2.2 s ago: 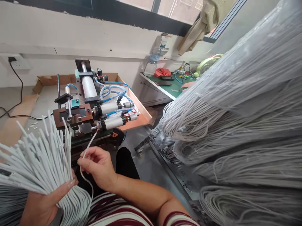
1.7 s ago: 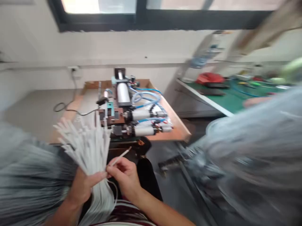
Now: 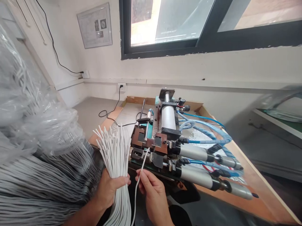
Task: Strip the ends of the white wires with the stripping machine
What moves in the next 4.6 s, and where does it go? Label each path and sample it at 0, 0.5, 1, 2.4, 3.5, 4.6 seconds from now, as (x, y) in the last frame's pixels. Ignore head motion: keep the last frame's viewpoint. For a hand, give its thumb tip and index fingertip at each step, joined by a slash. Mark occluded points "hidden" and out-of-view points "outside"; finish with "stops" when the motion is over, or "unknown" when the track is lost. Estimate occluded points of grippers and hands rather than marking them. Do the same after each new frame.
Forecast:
large bundle of white wires: (117, 166) (118, 159) (121, 163) (121, 159) (120, 163) (125, 165)
small bunch of stripped white wires: (141, 174) (146, 168) (147, 171) (151, 178) (151, 181) (150, 177)
left hand: (129, 180)/(128, 175) (129, 172)/(127, 166) (133, 177)/(131, 172) (132, 172)/(130, 168) (132, 177)/(131, 172) (137, 180)/(137, 172)
right hand: (141, 173)/(136, 173) (146, 162)/(142, 165) (139, 165)/(133, 167) (145, 161)/(141, 162) (143, 169)/(140, 167) (137, 169)/(134, 170)

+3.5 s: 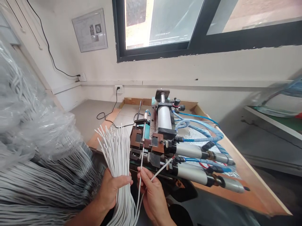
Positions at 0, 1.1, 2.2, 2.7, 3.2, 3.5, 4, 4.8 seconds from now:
small bunch of stripped white wires: (149, 181) (147, 177) (145, 178) (152, 178) (149, 173) (148, 180) (153, 178) (152, 181)
left hand: (130, 178)/(129, 173) (135, 180)/(135, 173) (133, 182)/(133, 175) (131, 176)/(130, 171) (132, 176)/(130, 171) (135, 180)/(135, 175) (132, 178)/(131, 174) (132, 180)/(131, 175)
right hand: (141, 170)/(138, 168) (134, 170)/(132, 171) (133, 172)/(130, 174) (142, 165)/(140, 169) (141, 162)/(137, 165) (136, 169)/(133, 174) (142, 165)/(140, 171) (140, 170)/(138, 175)

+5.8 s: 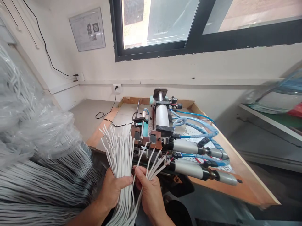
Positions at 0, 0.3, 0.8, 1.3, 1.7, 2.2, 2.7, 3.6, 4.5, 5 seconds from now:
small bunch of stripped white wires: (149, 177) (152, 174) (146, 174) (152, 174) (147, 174) (152, 172) (148, 175) (150, 175) (153, 179) (153, 177)
left hand: (134, 179)/(134, 170) (131, 176)/(130, 171) (134, 180)/(136, 171) (132, 176)/(131, 170) (134, 180)/(136, 170) (132, 176)/(131, 171) (135, 180)/(137, 171) (134, 181)/(135, 172) (130, 182)/(129, 179) (129, 179)/(128, 176)
right hand: (136, 168)/(133, 171) (140, 163)/(137, 166) (134, 166)/(132, 169) (140, 164)/(139, 169) (136, 166)/(134, 170) (140, 162)/(139, 168) (135, 168)/(133, 168) (137, 166)/(136, 168) (137, 175)/(140, 182) (139, 170)/(143, 179)

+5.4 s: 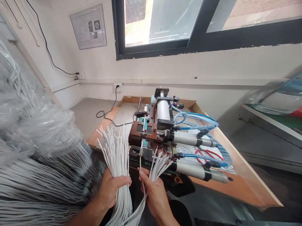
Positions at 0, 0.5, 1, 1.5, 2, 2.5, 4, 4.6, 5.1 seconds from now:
large bundle of white wires: (118, 165) (115, 162) (111, 161) (113, 164) (119, 169) (117, 163) (119, 163) (119, 167) (119, 164)
small bunch of stripped white wires: (153, 177) (154, 196) (149, 204) (155, 207) (144, 222) (144, 222) hidden hidden hidden
small bunch of stripped white wires: hidden hidden hidden hidden hidden (141, 170) (146, 174) (151, 180) (149, 172)
left hand: (130, 179)/(128, 175) (125, 172)/(125, 169) (122, 171)/(121, 170) (124, 174)/(123, 170) (134, 183)/(134, 173) (130, 176)/(128, 171) (132, 175)/(130, 168) (132, 180)/(129, 176) (132, 177)/(129, 172)
right hand: (139, 171)/(139, 171) (140, 194)/(137, 195) (143, 215)/(139, 221) (145, 206)/(144, 212) (132, 170)/(129, 176) (140, 166)/(136, 169) (139, 160)/(135, 165) (140, 167)/(138, 172) (141, 159)/(138, 163)

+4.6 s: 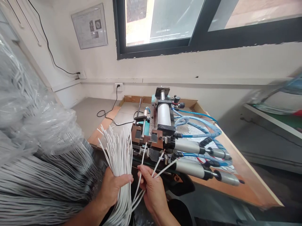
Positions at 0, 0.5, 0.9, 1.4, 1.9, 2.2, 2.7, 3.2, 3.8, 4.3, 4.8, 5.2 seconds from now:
small bunch of stripped white wires: (151, 178) (150, 170) (149, 173) (153, 178) (147, 172) (151, 176) (152, 177) (151, 174) (149, 167) (153, 175) (148, 171) (154, 174)
left hand: (132, 178)/(130, 174) (133, 174)/(130, 169) (135, 183)/(135, 172) (132, 179)/(131, 175) (134, 181)/(133, 174) (134, 182)/(133, 174) (133, 178)/(130, 172) (132, 177)/(131, 172) (134, 175)/(132, 170) (135, 179)/(133, 172) (135, 179)/(135, 168) (134, 177)/(133, 170)
right hand: (141, 165)/(139, 170) (141, 157)/(138, 161) (137, 164)/(135, 170) (141, 168)/(140, 169) (137, 162)/(134, 166) (139, 165)/(138, 169) (140, 167)/(140, 175) (140, 164)/(137, 168) (140, 157)/(136, 161) (140, 164)/(140, 171) (136, 164)/(134, 168) (142, 164)/(139, 165)

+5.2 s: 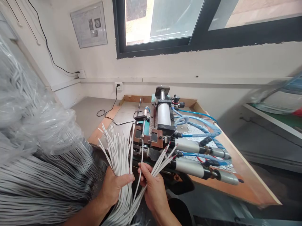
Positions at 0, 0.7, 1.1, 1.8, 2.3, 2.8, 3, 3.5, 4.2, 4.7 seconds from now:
small bunch of stripped white wires: (154, 173) (150, 169) (152, 178) (147, 172) (153, 181) (147, 175) (150, 179) (153, 168) (154, 174) (153, 171)
left hand: (134, 177)/(133, 170) (136, 181)/(135, 165) (134, 184)/(131, 177) (135, 185)/(135, 173) (133, 182)/(130, 177) (133, 180)/(134, 173) (133, 179)/(134, 173) (132, 170)/(129, 167) (135, 174)/(134, 168) (133, 171)/(130, 167)
right hand: (141, 163)/(139, 165) (138, 161)/(134, 163) (139, 169)/(138, 172) (135, 166)/(132, 169) (139, 172)/(138, 174) (133, 170)/(131, 172) (136, 171)/(135, 174) (140, 160)/(140, 165) stops

